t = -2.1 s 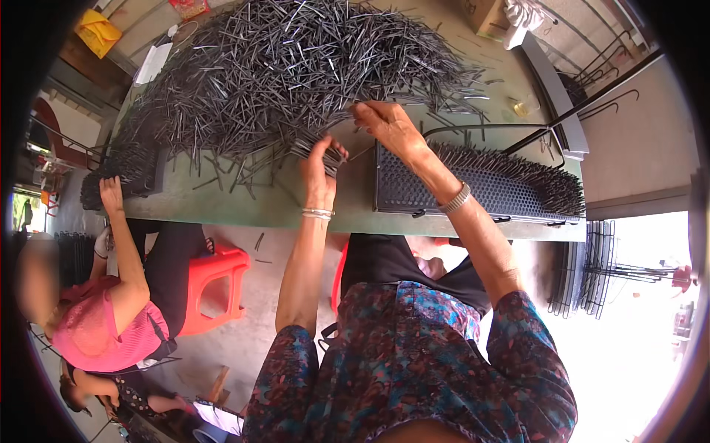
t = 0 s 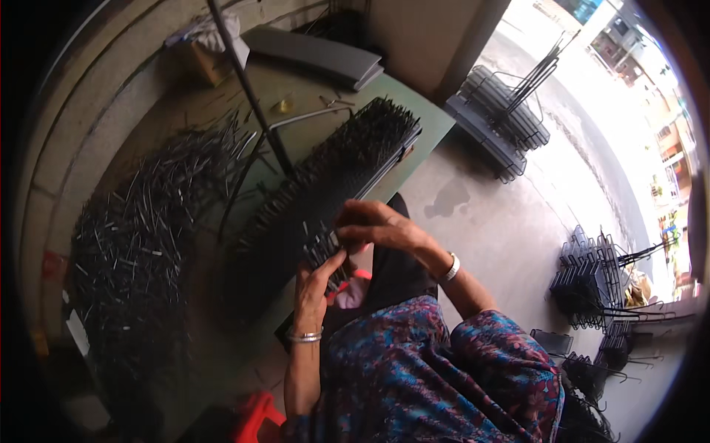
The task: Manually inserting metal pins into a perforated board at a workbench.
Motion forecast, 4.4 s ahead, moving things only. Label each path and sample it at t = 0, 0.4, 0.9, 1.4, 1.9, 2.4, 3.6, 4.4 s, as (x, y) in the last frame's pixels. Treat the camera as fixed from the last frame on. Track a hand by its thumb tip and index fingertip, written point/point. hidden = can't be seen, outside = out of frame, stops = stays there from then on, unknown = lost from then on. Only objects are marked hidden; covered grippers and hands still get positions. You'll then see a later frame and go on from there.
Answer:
bundle of dark metal pins: (324, 250) (322, 266) (327, 264) (328, 264) (318, 266) (327, 263) (326, 259) (329, 258)
left hand: (338, 261)/(338, 253) (340, 264)/(341, 262) (343, 262)/(342, 255) (345, 262)/(346, 258) (335, 254)/(338, 251) (336, 250)/(342, 247) stops
right hand: (338, 243)/(339, 241) (340, 235)/(338, 236) (342, 235)/(350, 242) (342, 236)/(344, 240) (363, 196)/(360, 196) (356, 153)/(354, 148) (345, 157)/(344, 151) (350, 158)/(347, 150)

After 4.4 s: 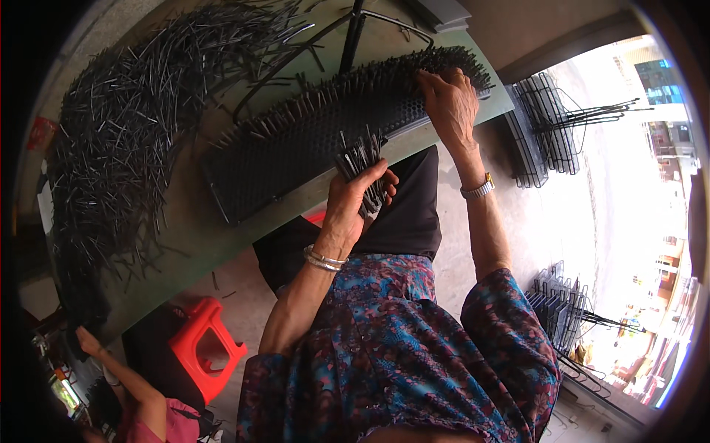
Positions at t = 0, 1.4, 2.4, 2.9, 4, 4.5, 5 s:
left hand: (382, 162)/(386, 167) (387, 166)/(390, 166) (385, 177)/(389, 173) (385, 183)/(387, 179) (371, 165)/(376, 164) (378, 164)/(381, 166) (380, 165)/(384, 170)
right hand: (424, 81)/(423, 73) (402, 135)/(393, 130) (398, 138)/(398, 147) (399, 144)/(392, 145) (455, 94)/(455, 90) (437, 87)/(438, 83) (437, 90)/(440, 84)

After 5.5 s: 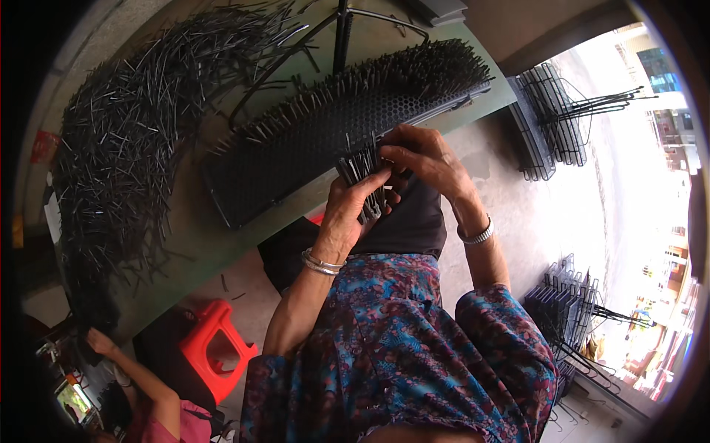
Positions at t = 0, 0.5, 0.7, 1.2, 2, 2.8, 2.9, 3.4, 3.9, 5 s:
bundle of dark metal pins: (364, 175) (349, 177) (349, 179) (348, 179) (360, 175) (361, 177) (360, 178) (346, 177) (348, 176) (351, 173)
left hand: (385, 167)/(391, 166) (367, 162)/(372, 159) (360, 162)/(369, 158) (358, 162)/(366, 161) (374, 162)/(380, 169) (378, 164)/(384, 168) (379, 165)/(385, 169) (364, 161)/(372, 164) (360, 159)/(366, 160) (367, 158)/(371, 161)
right hand: (385, 153)/(384, 150) (441, 120)/(441, 117) (469, 99)/(475, 101) (462, 93)/(465, 93) (448, 90)/(447, 83) (389, 147)/(387, 149) (389, 142)/(389, 146) (410, 117)/(408, 118) (426, 71)/(426, 69) (407, 73)/(406, 64)

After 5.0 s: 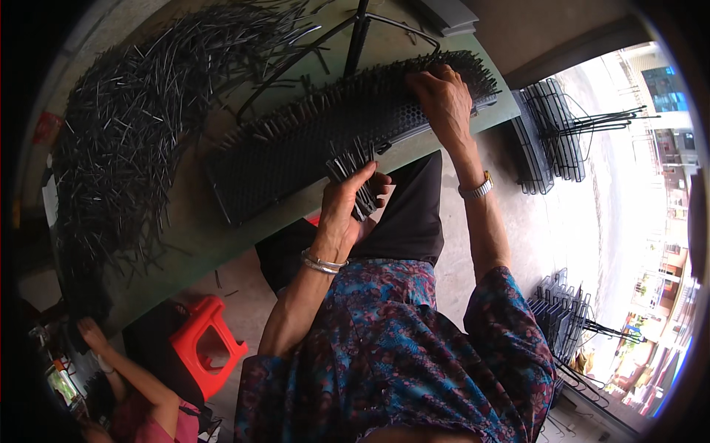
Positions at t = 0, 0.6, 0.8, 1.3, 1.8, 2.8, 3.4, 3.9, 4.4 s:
right hand: (414, 81)/(415, 73) (383, 151)/(380, 151) (384, 151)/(379, 150) (424, 118)/(421, 117) (443, 92)/(446, 85) (433, 93)/(432, 88) (423, 89)/(430, 78) (389, 155)/(386, 153) (456, 97)/(457, 92)

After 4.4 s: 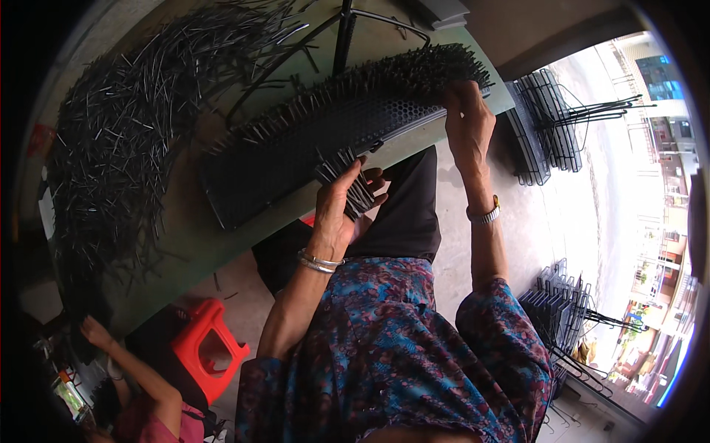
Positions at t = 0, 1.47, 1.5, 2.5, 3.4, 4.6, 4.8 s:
left hand: (357, 160)/(367, 160) (369, 165)/(374, 167) (365, 164)/(370, 166) (363, 165)/(368, 168) (370, 167)/(375, 168) (370, 168)/(375, 165) (353, 160)/(363, 159)
right hand: (449, 91)/(450, 86) (411, 138)/(409, 136) (426, 127)/(424, 122) (437, 94)/(437, 86) (438, 96)/(441, 85) (383, 149)/(380, 149) (424, 102)/(421, 99)

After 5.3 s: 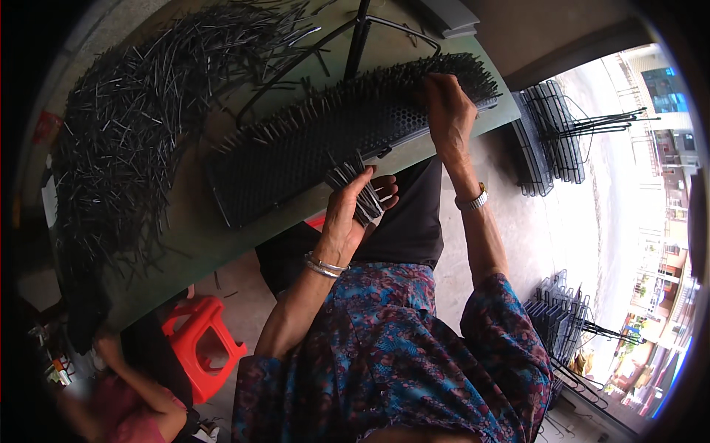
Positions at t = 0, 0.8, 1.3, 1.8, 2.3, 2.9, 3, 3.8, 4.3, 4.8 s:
right hand: (429, 83)/(431, 78) (425, 83)/(425, 78) (414, 87)/(415, 78) (417, 93)/(423, 84) (383, 160)/(381, 157) (447, 100)/(451, 96) (444, 100)/(448, 95) (428, 99)/(425, 91) (429, 98)/(431, 89) (389, 156)/(385, 155)

